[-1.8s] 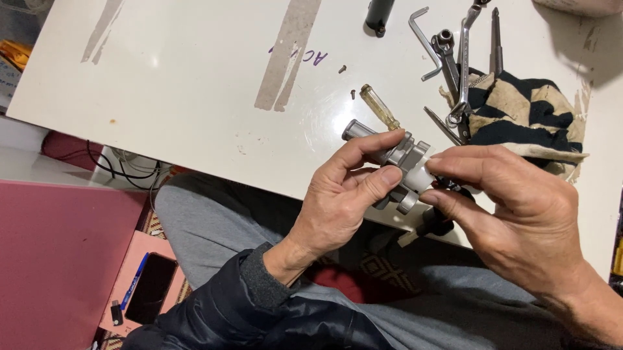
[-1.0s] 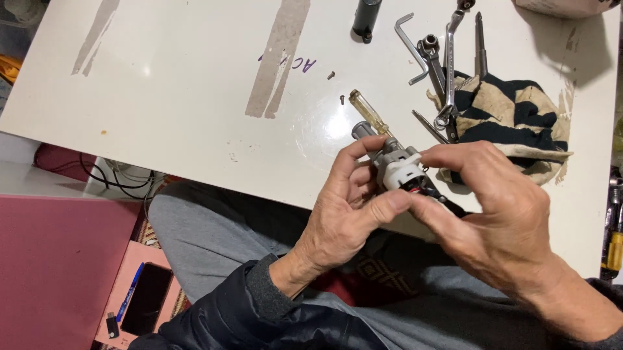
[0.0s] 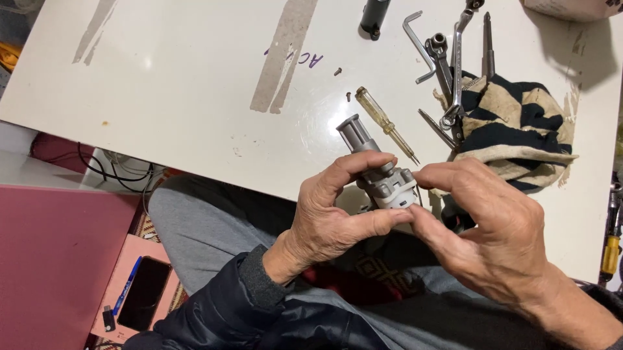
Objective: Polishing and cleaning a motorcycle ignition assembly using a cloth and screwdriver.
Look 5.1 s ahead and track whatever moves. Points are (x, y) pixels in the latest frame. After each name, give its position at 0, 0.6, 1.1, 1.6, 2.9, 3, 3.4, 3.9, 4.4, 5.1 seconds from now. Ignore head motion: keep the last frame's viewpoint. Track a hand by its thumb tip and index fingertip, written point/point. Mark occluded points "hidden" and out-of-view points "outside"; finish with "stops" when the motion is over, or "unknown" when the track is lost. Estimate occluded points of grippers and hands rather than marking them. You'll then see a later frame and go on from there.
metal ignition switch assembly with cable and black cap: (387, 181) (388, 176) (378, 176) (375, 175) (369, 184) (369, 184) (380, 185) (380, 178) (345, 165) (338, 148)
left hand: (398, 224)/(388, 161) (395, 213)/(388, 148) (366, 173)/(373, 135) (359, 163)/(372, 136) (351, 170)/(376, 147) (354, 173)/(377, 146) (366, 178)/(382, 151) (371, 186)/(379, 146) (339, 179)/(343, 136) (331, 162)/(331, 119)
right hand: (412, 210)/(417, 177) (415, 209)/(412, 182) (432, 167)/(399, 161) (414, 175)/(396, 159) (402, 186)/(390, 183) (404, 184)/(394, 183) (410, 181)/(404, 180) (410, 179)/(402, 182) (408, 161)/(405, 151) (381, 109)/(377, 104)

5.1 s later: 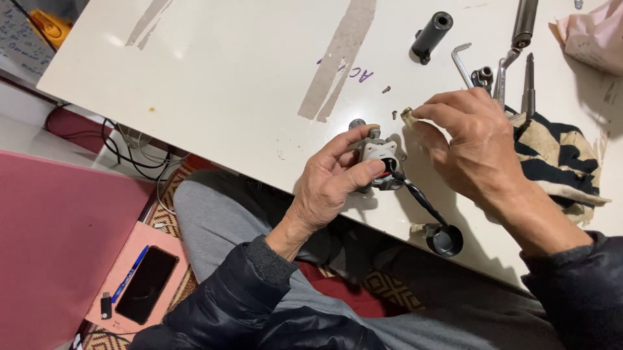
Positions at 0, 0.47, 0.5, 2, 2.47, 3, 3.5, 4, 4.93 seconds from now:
small screw: (394, 115) hidden hidden (409, 163) (408, 168) (410, 167) stops
left hand: (374, 170)/(373, 128) (376, 173)/(375, 129) (376, 173)/(375, 128) (383, 179)/(377, 133) (388, 187)/(381, 137) stops
right hand: (420, 125)/(417, 120) (401, 112)/(402, 103) (400, 111)/(401, 103) (418, 173)/(415, 164) (419, 175)/(410, 160) (421, 177)/(419, 158) stops

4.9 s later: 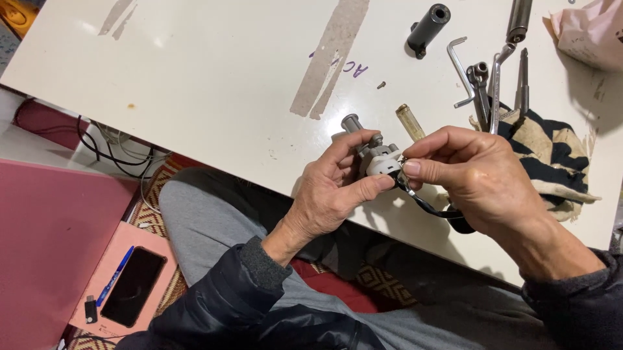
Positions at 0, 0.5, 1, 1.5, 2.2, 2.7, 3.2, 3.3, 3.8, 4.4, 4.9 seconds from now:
black and beige striped cloth: (549, 156) (549, 156) (549, 156) (549, 156) (549, 156) (549, 156) (549, 156) (549, 156) (549, 156) (588, 174) (600, 173)
right hand: (411, 171)/(407, 158) (411, 171)/(408, 161) (409, 170)/(412, 169) (413, 169)/(409, 171) (406, 164)/(402, 156) (413, 151)/(397, 155) (431, 135)/(416, 133) (470, 118)/(456, 110) (561, 107)/(556, 99) (533, 186)/(548, 138) (550, 189)/(584, 140)

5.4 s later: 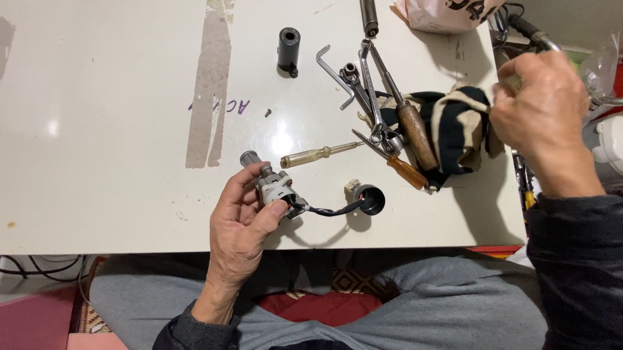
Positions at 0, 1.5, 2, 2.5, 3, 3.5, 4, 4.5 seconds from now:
metal ignition switch assembly with cable and black cap: (275, 189) (262, 185) (263, 186) (265, 185) (267, 188) (271, 188) (274, 190) (274, 192)
black and beige striped cloth: (452, 131) (397, 145) stops
long wooden-handled screwdriver: (394, 90) (424, 198) (396, 212) (397, 212) (390, 216) (391, 224) (393, 228) (390, 235)
left hand: (280, 211)/(266, 165) (274, 205)/(253, 161) (278, 208)/(255, 164) (278, 208)/(255, 164) (284, 210)/(257, 165) (287, 211)/(261, 167) (291, 215)/(266, 169) (293, 216)/(266, 170)
right hand: (504, 83)/(507, 80) (491, 245)/(476, 243) (482, 260)/(473, 223) (482, 262)/(471, 224) (452, 278)/(459, 232) (457, 257)/(443, 260) (462, 263)/(441, 274) (456, 274)/(433, 292)

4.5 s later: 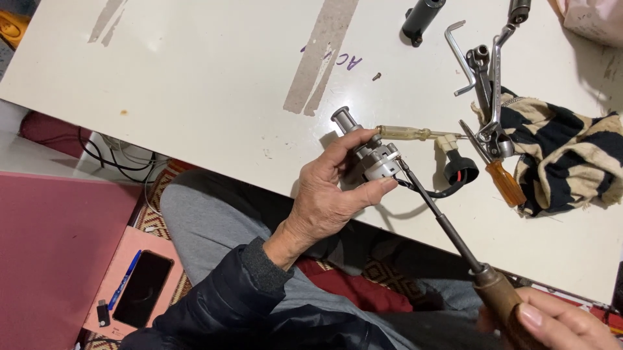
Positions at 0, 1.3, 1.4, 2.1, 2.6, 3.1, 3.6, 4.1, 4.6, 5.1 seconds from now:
right hand: (524, 308)/(486, 315) (525, 304)/(496, 297) (522, 298)/(490, 297) (504, 324)/(505, 294) (516, 322)/(506, 299) (523, 316)/(501, 303) (525, 314)/(496, 308) (525, 320)/(498, 313) (490, 327)/(499, 286) (511, 314)/(485, 291)

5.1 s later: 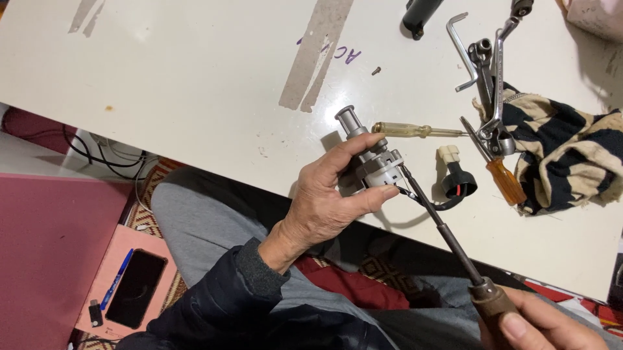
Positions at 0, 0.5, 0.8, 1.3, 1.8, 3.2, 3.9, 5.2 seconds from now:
metal ignition switch assembly with cable and black cap: (380, 166) (377, 162) (384, 166) (376, 159) (369, 157) (367, 157) (366, 161) (365, 163)
long wooden-handled screwdriver: (459, 252) (456, 248) (468, 251) (557, 217) (456, 212) (429, 162) (439, 162) (439, 162)
left hand: (389, 199)/(381, 138) (388, 193)/(380, 134) (394, 199)/(386, 139) (382, 183)/(373, 124) (363, 160)/(364, 118) (365, 171)/(360, 119) (363, 165)/(361, 123) (359, 162)/(367, 124)
right hand: (510, 316)/(484, 292) (509, 307)/(465, 294) (524, 306)/(481, 294) (578, 292)/(558, 250) (484, 269)/(489, 230) (461, 225)/(482, 166) (453, 225)/(464, 170) (464, 247)/(471, 183)

